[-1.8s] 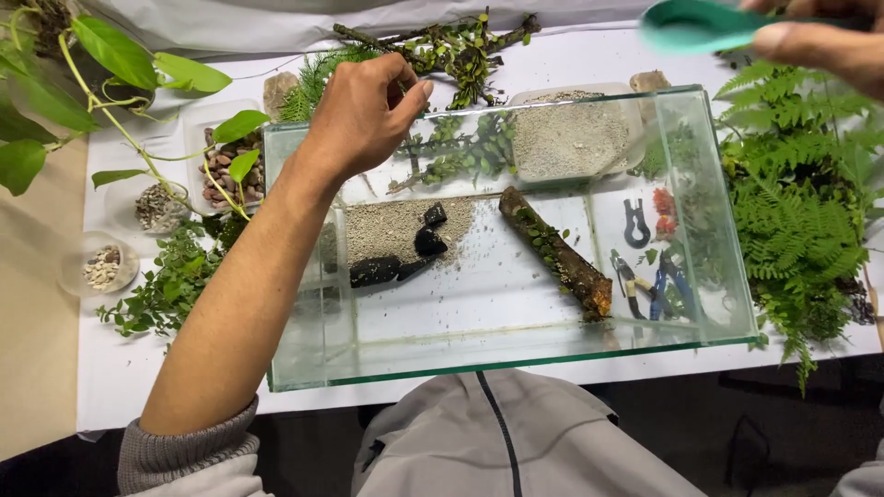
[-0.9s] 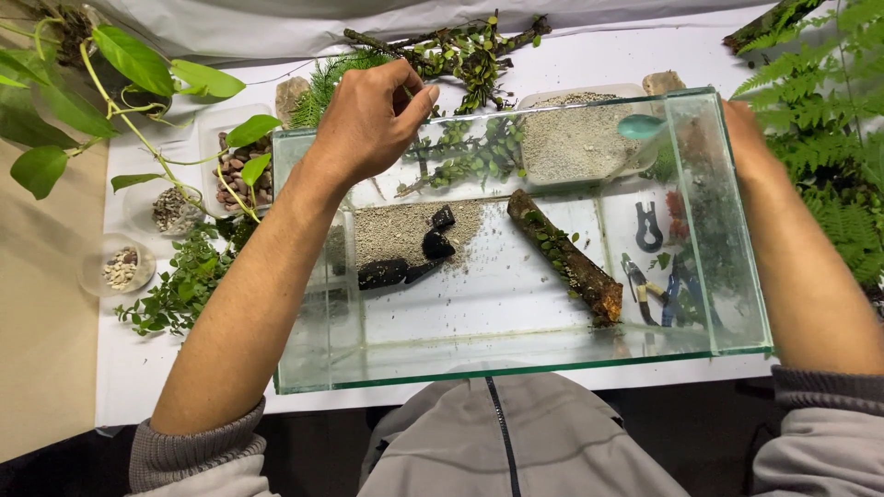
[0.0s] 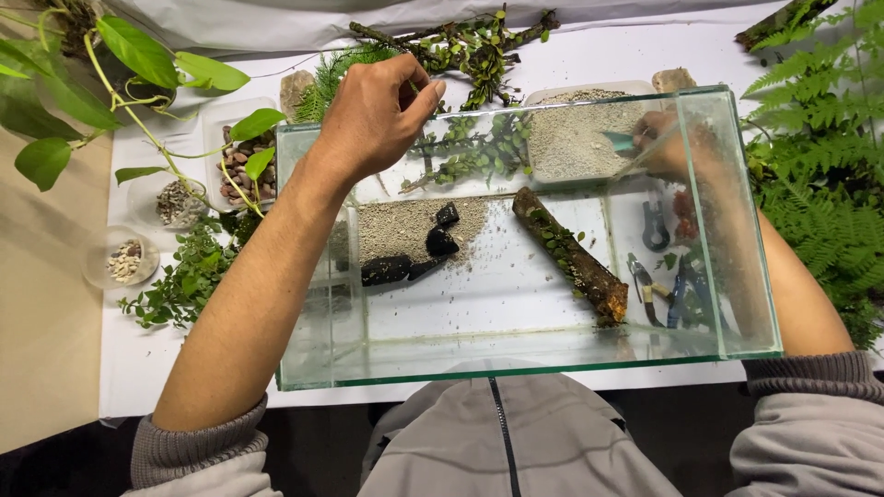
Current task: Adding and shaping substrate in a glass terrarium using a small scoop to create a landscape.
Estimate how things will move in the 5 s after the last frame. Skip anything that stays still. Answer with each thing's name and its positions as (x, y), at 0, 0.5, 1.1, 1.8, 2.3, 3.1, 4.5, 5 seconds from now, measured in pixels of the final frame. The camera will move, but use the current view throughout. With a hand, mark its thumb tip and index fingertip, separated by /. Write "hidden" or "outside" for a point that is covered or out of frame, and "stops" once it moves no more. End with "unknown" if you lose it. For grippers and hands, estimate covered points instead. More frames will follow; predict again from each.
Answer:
teal plastic scoop: (623, 142) (617, 147) (613, 148) (632, 130) (647, 128) (648, 132) (749, 41) (722, 33)
right hand: (634, 143)/(632, 147) (617, 141)/(627, 141) (613, 143)/(619, 152) (641, 118)/(643, 138) (648, 131)/(657, 123) (650, 138)/(651, 128) (752, 61)/(762, 46) (730, 66)/(729, 31)

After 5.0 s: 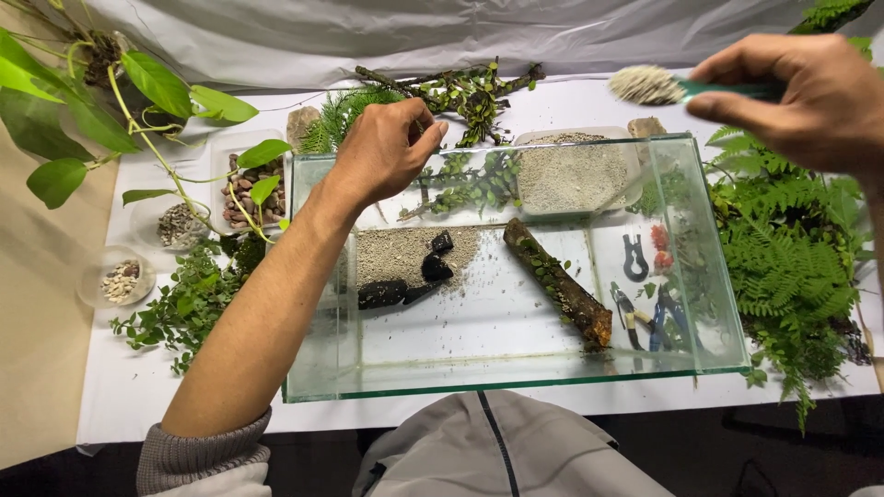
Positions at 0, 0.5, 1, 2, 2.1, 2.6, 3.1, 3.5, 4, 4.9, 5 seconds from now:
teal plastic scoop: (684, 88) (533, 200) (481, 232) (501, 232) (503, 232) (509, 243) (504, 244) (494, 242) (495, 242) (513, 233) (513, 235)
right hand: (691, 115)/(689, 87) (553, 216)/(538, 197) (493, 244)/(491, 235) (507, 243)/(514, 238) (518, 244)/(514, 223) (524, 253)/(520, 231) (521, 259)/(505, 228) (523, 258)/(500, 226) (519, 252)/(495, 222) (532, 237)/(530, 226) (538, 244)/(538, 247)

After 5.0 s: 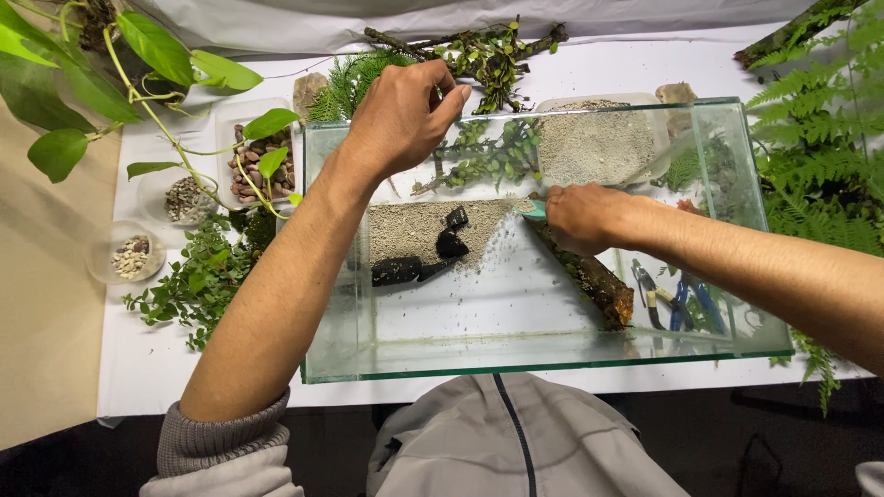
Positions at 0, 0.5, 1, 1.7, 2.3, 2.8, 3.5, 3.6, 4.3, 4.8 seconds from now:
teal plastic scoop: (533, 210) (528, 248) (524, 255) (883, 7) (642, 146) (619, 157) (630, 153) (640, 145) (638, 153) (635, 158)
left hand: (468, 90)/(449, 107) (470, 91)/(451, 107) (467, 92)/(451, 108) (450, 89)/(446, 83) (459, 90)/(450, 105) (462, 90)/(453, 105) (462, 89)/(451, 105) stops
right hand: (561, 220)/(559, 223) (563, 243)/(579, 260) (549, 255)/(573, 259) (845, 87)/(839, 63) (665, 153)/(660, 159) (635, 175)/(643, 161) (649, 161)/(651, 168) (663, 157)/(653, 173) (658, 166)/(660, 167) (628, 160)/(677, 164)

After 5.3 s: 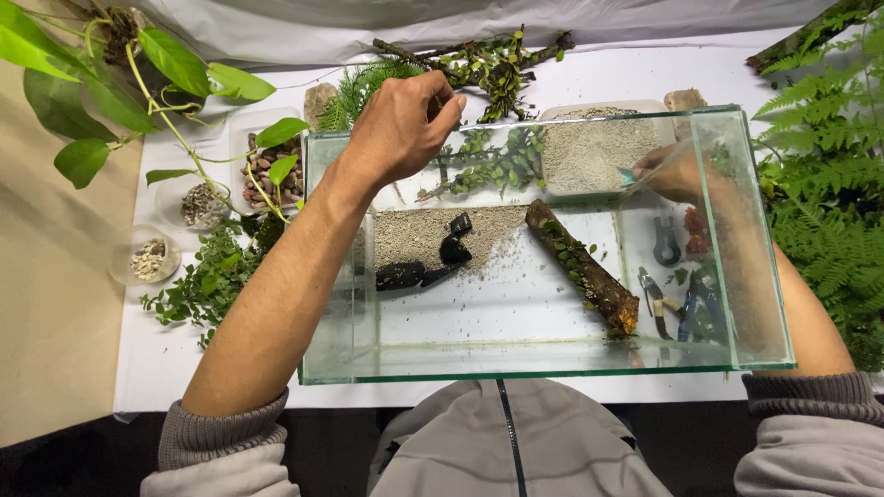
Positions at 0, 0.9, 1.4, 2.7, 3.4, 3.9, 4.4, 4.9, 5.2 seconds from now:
teal plastic scoop: (628, 175) (625, 176) (630, 175) (673, 148) (673, 149) (688, 150) (736, 93) (774, 40) (646, 134)
right hand: (634, 175)/(632, 178) (627, 180)/(631, 180) (637, 185)/(635, 175) (739, 142)/(688, 132) (698, 143)/(668, 149) (692, 145)/(690, 150) (745, 109)/(749, 93) (798, 67)/(784, 41) (677, 160)/(651, 127)

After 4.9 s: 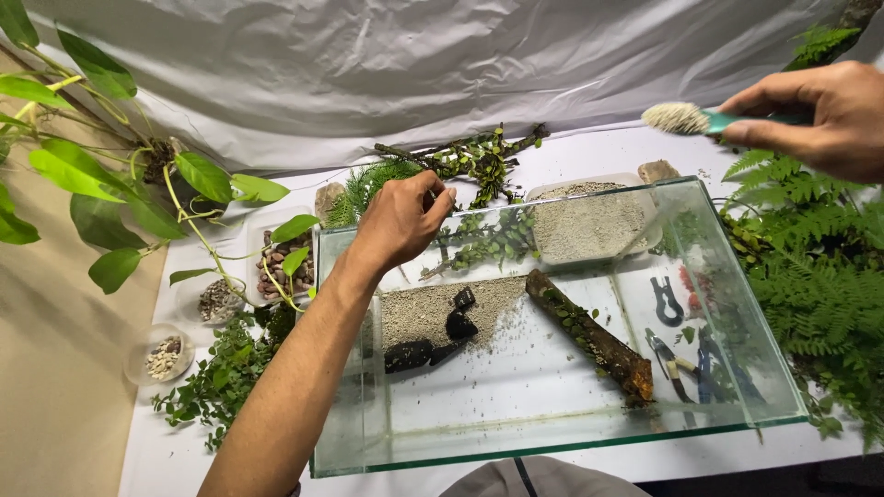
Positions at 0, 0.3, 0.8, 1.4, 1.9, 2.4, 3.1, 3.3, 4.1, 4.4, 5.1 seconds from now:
teal plastic scoop: (709, 121) (614, 206) (535, 259) (527, 277) (537, 279) (540, 297) (551, 291) (551, 298) (547, 335) (543, 330) (548, 318)
right hand: (734, 141)/(718, 121) (645, 226)/(618, 200) (555, 262)/(543, 263) (546, 292)/(539, 282) (554, 294)/(562, 295) (567, 301)/(559, 305) (592, 310)/(581, 307) (592, 314)/(585, 316) (597, 351)/(589, 348) (589, 343)/(580, 344) (595, 331)/(585, 332)

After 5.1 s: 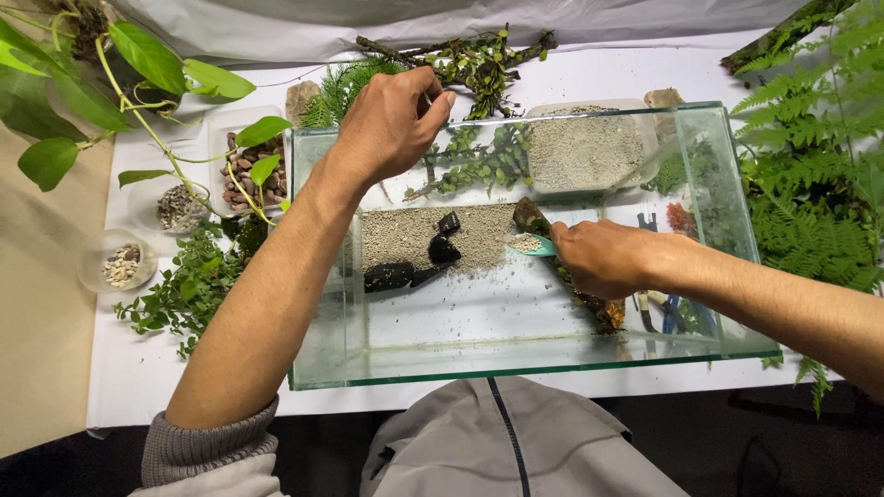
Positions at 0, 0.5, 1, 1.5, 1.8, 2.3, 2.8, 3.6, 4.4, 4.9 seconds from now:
teal plastic scoop: (537, 246) (543, 257) (535, 239) (560, 219) (591, 221) (789, 44) (650, 134) (617, 117) (626, 134) (637, 133)
left hand: (453, 98)/(440, 112) (452, 95)/(439, 111) (452, 95)/(439, 112) (450, 96)/(439, 112) (448, 95)/(439, 112) (451, 95)/(442, 111) (455, 95)/(442, 113) (471, 92)/(442, 114) stops
right hand: (584, 261)/(573, 261) (582, 268)/(596, 286) (571, 244)/(588, 260) (594, 236)/(607, 241) (626, 243)/(603, 209) (813, 73)/(806, 56) (697, 125)/(682, 132) (629, 127)/(628, 125) (612, 140)/(613, 129) (631, 141)/(634, 131)

